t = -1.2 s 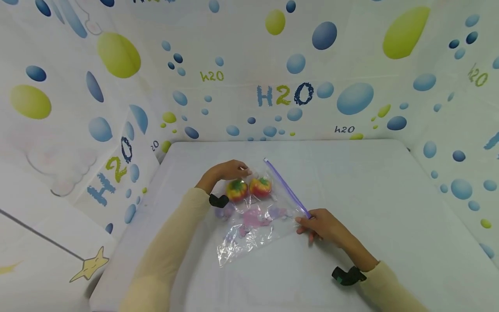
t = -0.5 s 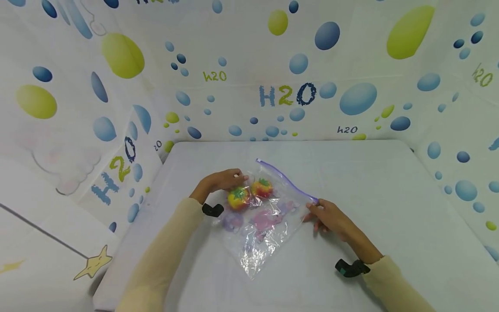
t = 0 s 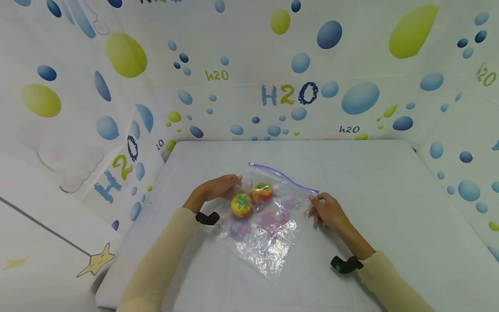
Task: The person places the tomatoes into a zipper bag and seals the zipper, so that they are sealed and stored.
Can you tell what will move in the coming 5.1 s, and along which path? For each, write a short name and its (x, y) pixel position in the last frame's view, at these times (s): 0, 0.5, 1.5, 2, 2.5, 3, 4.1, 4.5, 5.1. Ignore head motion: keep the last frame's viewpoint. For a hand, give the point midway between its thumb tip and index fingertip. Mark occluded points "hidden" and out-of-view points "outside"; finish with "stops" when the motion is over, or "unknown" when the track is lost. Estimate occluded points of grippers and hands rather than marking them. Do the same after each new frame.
clear zipper bag with tomatoes: (265, 217) (268, 226) (268, 225) (270, 224) (268, 225) (274, 228) stops
left hand: (234, 184) (232, 197) (235, 183) (231, 184) (227, 186) (226, 190) stops
right hand: (306, 199) (307, 197) (304, 193) (304, 191) (301, 191) (303, 192) (252, 180) (232, 183) (227, 184)

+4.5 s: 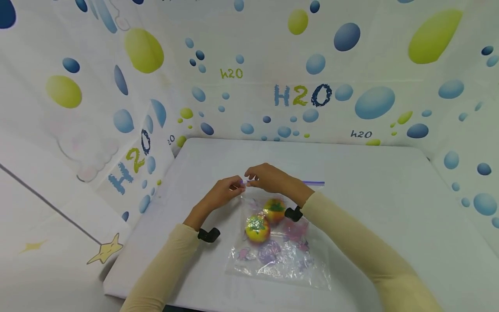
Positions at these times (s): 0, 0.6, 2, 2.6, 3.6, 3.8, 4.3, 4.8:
right hand: (241, 182) (235, 183) (237, 183) (237, 185) (239, 186) (239, 185) (244, 187) (258, 186)

